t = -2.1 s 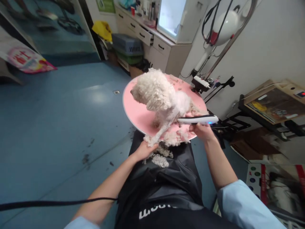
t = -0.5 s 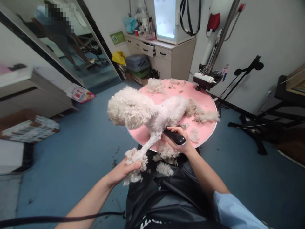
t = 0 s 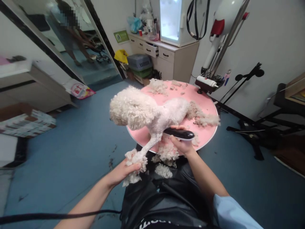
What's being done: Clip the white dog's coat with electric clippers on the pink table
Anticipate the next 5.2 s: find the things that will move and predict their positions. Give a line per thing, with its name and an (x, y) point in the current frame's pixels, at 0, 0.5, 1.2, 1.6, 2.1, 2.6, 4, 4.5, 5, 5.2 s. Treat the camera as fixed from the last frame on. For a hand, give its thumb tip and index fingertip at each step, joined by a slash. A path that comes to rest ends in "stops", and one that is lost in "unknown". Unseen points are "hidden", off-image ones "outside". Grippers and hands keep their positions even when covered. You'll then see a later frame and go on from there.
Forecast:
black and white electric clippers: (179, 134) (182, 127) (177, 145) (177, 139) (179, 144) (173, 140) (190, 121) (191, 114) (196, 121) (192, 119)
white dog: (154, 116) (153, 115) (155, 116) (156, 115) (154, 116) (151, 118) (149, 124) (148, 124) (147, 121) (148, 121)
left hand: (143, 164)/(142, 160) (140, 163)/(138, 160) (139, 161)/(135, 162) (140, 160)/(136, 161) (138, 160)/(138, 157) (136, 160)/(136, 158) (132, 161)/(131, 161) (130, 164)/(131, 162) (133, 159)/(132, 159) (136, 158)/(133, 160)
right hand: (170, 135)/(176, 128) (174, 132)/(180, 126) (166, 145)/(173, 137) (170, 142)/(175, 135) (174, 139)/(173, 136) (172, 136)/(169, 133) (184, 124)/(185, 118) (188, 118)/(187, 111) (188, 121)/(191, 115) (186, 124)/(190, 118)

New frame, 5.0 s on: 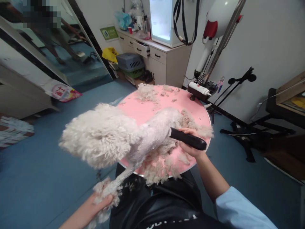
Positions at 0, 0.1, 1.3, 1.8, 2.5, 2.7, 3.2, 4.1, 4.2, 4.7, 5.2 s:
black and white electric clippers: (188, 139) (183, 136) (180, 156) (184, 145) (184, 134) (183, 134) (180, 149) (172, 150) (173, 150) (176, 147) (166, 162)
left hand: (113, 191)/(115, 185) (116, 192)/(116, 187) (117, 193)/(116, 190) (118, 193)/(115, 185) (117, 190)/(115, 182) (119, 190)/(118, 185) (119, 193)/(117, 184) (112, 190)/(111, 190) (110, 189)/(110, 188) (111, 188)/(109, 188) (129, 186)/(127, 185)
right hand: (179, 138)/(183, 131) (177, 141)/(182, 134) (170, 154)/(178, 147) (176, 148)/(181, 140) (179, 138)/(182, 131) (178, 140)/(182, 133) (173, 152)/(180, 145) (171, 149)/(168, 150) (172, 149)/(169, 150) (174, 143)/(171, 143) (163, 164)/(162, 159)

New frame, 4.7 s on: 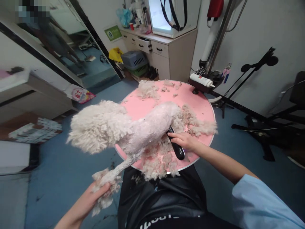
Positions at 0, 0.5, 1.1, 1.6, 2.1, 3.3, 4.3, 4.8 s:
black and white electric clippers: (176, 144) (165, 158) (165, 164) (168, 158) (169, 151) (158, 170) (169, 168) (149, 167)
white dog: (135, 130) (133, 132) (132, 134) (133, 134) (133, 134) (135, 133) (136, 139) hidden
left hand: (110, 180)/(112, 180) (125, 180)/(125, 178) (110, 179)/(115, 175) unknown
right hand: (174, 140)/(170, 140) (161, 160)/(160, 155) (163, 159)/(159, 157) (166, 156)/(162, 155) (167, 150)/(163, 150) (156, 165)/(151, 163) (185, 167)/(167, 160) (145, 168)/(145, 160)

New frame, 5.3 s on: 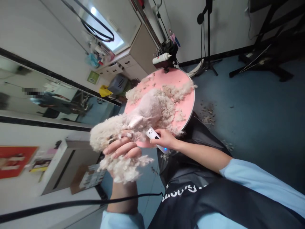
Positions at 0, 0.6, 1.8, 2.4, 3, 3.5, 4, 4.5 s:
black and white electric clippers: (157, 139) (154, 129) (157, 136) (153, 124) (156, 130) (152, 133) (148, 131) (154, 137)
right hand: (150, 140)/(151, 136) (149, 135)/(147, 124) (150, 137)/(152, 132) (151, 132)/(150, 124) (152, 133)/(151, 125) (149, 137)/(148, 132) (144, 139)/(145, 129) (148, 139)/(148, 134)

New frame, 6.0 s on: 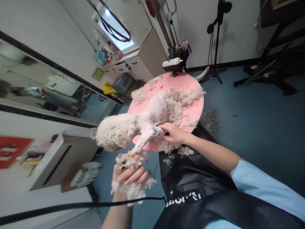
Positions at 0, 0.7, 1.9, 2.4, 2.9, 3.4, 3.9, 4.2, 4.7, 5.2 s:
black and white electric clippers: (161, 132) (163, 118) (171, 139) (184, 134) (208, 129) (199, 124) (185, 119) (182, 119) (178, 118) (183, 118)
left hand: (126, 161)/(132, 162) (149, 164)/(156, 173) (157, 161)/(163, 165) (153, 146)/(153, 144) unknown
right hand: (164, 136)/(156, 129) (159, 122)/(158, 125) (170, 144)/(163, 142) (186, 140)/(181, 131) (216, 126)/(213, 119) (202, 127)/(199, 120) (177, 123)/(179, 122) (173, 124)/(175, 123) (172, 123)/(175, 123) (174, 123)/(177, 125)

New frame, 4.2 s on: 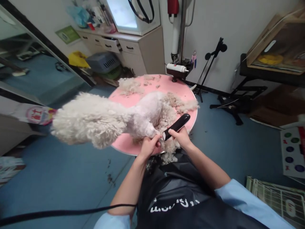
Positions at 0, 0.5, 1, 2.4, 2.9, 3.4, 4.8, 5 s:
black and white electric clippers: (177, 127) (171, 125) (178, 126) (170, 121) (169, 121) (182, 125) (181, 131) (180, 130)
left hand: (161, 135)/(161, 139) (163, 135)/(162, 140) (161, 134)/(160, 143) (161, 132)/(160, 133) (161, 132)/(159, 136) (160, 134)/(159, 141) (161, 133)/(161, 133) (160, 133)/(162, 133)
right hand: (167, 130)/(168, 129) (165, 129)/(167, 129) (168, 129)/(170, 132) (162, 128)/(165, 125) (163, 129)/(165, 122) (177, 129)/(179, 129) (175, 129)/(175, 130) (175, 127)/(176, 129)

